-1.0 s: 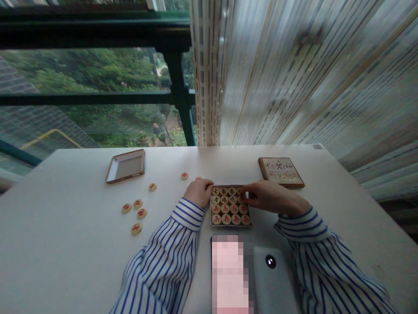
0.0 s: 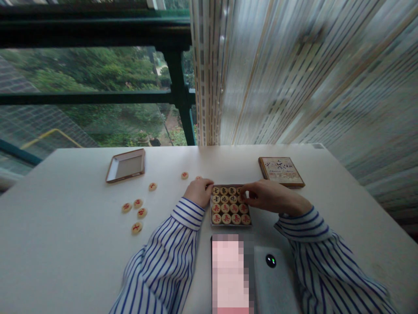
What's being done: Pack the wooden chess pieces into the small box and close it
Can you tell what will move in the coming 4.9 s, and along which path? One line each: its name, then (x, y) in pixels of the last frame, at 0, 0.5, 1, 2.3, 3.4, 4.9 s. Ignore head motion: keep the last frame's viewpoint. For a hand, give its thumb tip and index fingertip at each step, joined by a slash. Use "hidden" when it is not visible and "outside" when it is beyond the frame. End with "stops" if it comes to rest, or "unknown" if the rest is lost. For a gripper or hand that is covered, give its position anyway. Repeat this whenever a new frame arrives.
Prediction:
left hand: (212, 185)/(214, 185) (212, 185)/(214, 185) (212, 185)/(214, 185) (211, 185)/(214, 184) (211, 179)/(213, 178) (144, 212)/(145, 206)
right hand: (245, 200)/(241, 199) (244, 200)/(241, 199) (245, 198)/(243, 198) (246, 198)/(242, 197) (244, 190)/(242, 190) (205, 194)/(207, 198)

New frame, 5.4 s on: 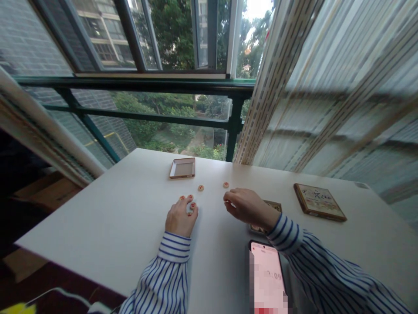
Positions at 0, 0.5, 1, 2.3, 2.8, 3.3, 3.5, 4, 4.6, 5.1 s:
round wooden chess piece: (193, 206) (193, 206) (193, 205) (202, 203) (211, 203) (226, 202) (231, 201) (244, 200) (257, 197) (265, 195)
left hand: (194, 206)/(193, 201) (195, 208)/(192, 200) (194, 206)/(192, 200) (202, 204)/(200, 197) (212, 205)/(210, 196) (225, 206)/(224, 195) (231, 205)/(230, 193) (243, 204)/(245, 191) (257, 201)/(257, 189) (265, 198)/(266, 187)
right hand: (228, 203)/(228, 203) (214, 207)/(211, 204) (213, 208)/(211, 207) (222, 207)/(219, 203) (235, 208)/(230, 202) (247, 208)/(242, 202) (252, 208)/(247, 202) (262, 204)/(255, 200) (268, 199)/(264, 199) (274, 194)/(269, 194)

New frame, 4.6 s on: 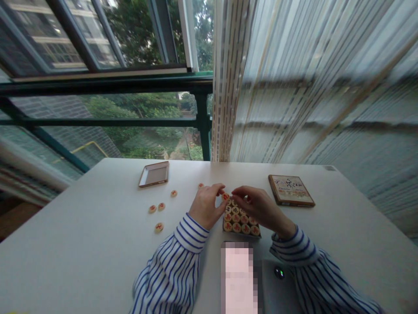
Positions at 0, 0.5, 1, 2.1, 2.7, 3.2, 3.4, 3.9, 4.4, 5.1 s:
round wooden chess piece: (225, 196) (234, 193) (234, 194) (235, 191) (234, 191) (234, 191) (235, 191) (237, 193) (242, 199) (243, 206)
left hand: (226, 200)/(225, 188) (234, 197)/(234, 184) (234, 198)/(236, 186) (236, 190)/(234, 189) (235, 189)/(236, 187) (237, 190)/(235, 189) (236, 191)/(235, 190) (233, 189)/(232, 187) (225, 189)/(226, 186) (225, 193)/(225, 191)
right hand: (235, 198)/(232, 198) (241, 192)/(237, 192) (238, 193)/(235, 195) (238, 193)/(234, 191) (238, 196)/(235, 193) (238, 198)/(234, 191) (238, 198)/(233, 192) (239, 198)/(237, 194) (243, 202)/(241, 200) (242, 209)/(241, 206)

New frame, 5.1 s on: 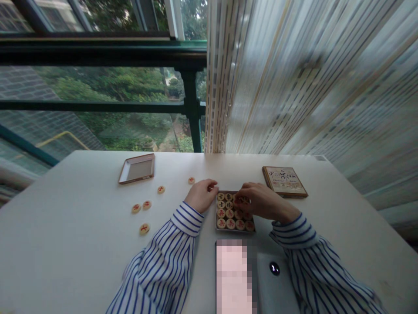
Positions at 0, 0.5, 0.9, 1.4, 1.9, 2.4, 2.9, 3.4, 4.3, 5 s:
right hand: (237, 204)/(236, 201) (238, 204)/(238, 203) (237, 205)/(241, 206) (238, 205)/(238, 204) (239, 206)/(239, 206) (240, 205)/(240, 206) (239, 206)/(240, 206) (243, 200)/(242, 199) (244, 192)/(242, 193) (246, 186)/(243, 188)

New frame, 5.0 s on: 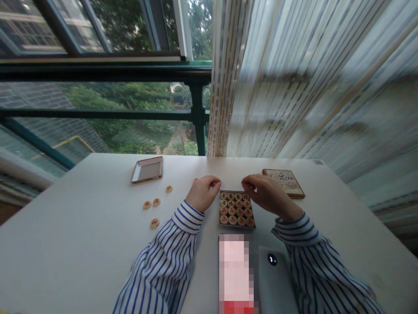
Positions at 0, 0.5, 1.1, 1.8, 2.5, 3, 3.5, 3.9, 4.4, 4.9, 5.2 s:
round wooden chess piece: (156, 202) (156, 202) (156, 202) (156, 202) (157, 202) (157, 201) (159, 199) (169, 201) (182, 200) (195, 198) (203, 194)
left hand: (220, 184)/(222, 184) (200, 191)/(203, 190) (171, 205)/(170, 196) (155, 206)/(156, 198) (157, 203)/(158, 195) (157, 202)/(159, 195) (160, 201)/(162, 190) (171, 203)/(173, 191) (183, 202)/(185, 191) (196, 200)/(197, 188) (204, 198)/(206, 186)
right hand: (247, 185)/(243, 187) (241, 188)/(239, 191) (216, 199)/(212, 193) (185, 205)/(185, 201) (177, 209)/(177, 205) (179, 209)/(179, 205) (182, 208)/(181, 203) (191, 207)/(189, 202) (203, 204)/(200, 198) (216, 197)/(212, 192) (221, 195)/(217, 192)

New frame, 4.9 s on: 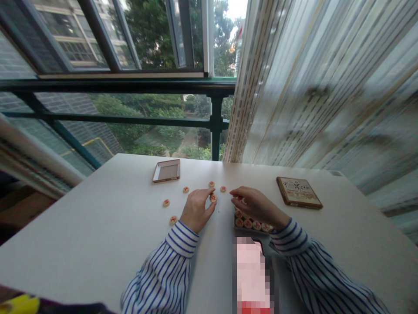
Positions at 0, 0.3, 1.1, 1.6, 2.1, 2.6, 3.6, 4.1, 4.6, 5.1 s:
round wooden chess piece: (214, 199) (221, 196) (237, 192) (242, 189) (239, 190) (240, 191) (243, 191) (243, 193) (248, 197) (246, 203)
left hand: (214, 201)/(215, 190) (222, 200)/(224, 188) (238, 195)/(239, 184) (243, 193)/(244, 184) (240, 188)/(240, 188) (243, 190)/(242, 192) (242, 188)/(241, 192) (243, 191)/(242, 195) (236, 188)/(234, 191) (233, 191)/(232, 193)
right hand: (233, 200)/(229, 195) (238, 198)/(234, 196) (244, 191)/(240, 191) (245, 190)/(241, 189) (245, 191)/(240, 189) (244, 191)/(239, 189) (244, 196)/(240, 189) (244, 198)/(241, 193) (247, 201)/(245, 199) (247, 206)/(245, 205)

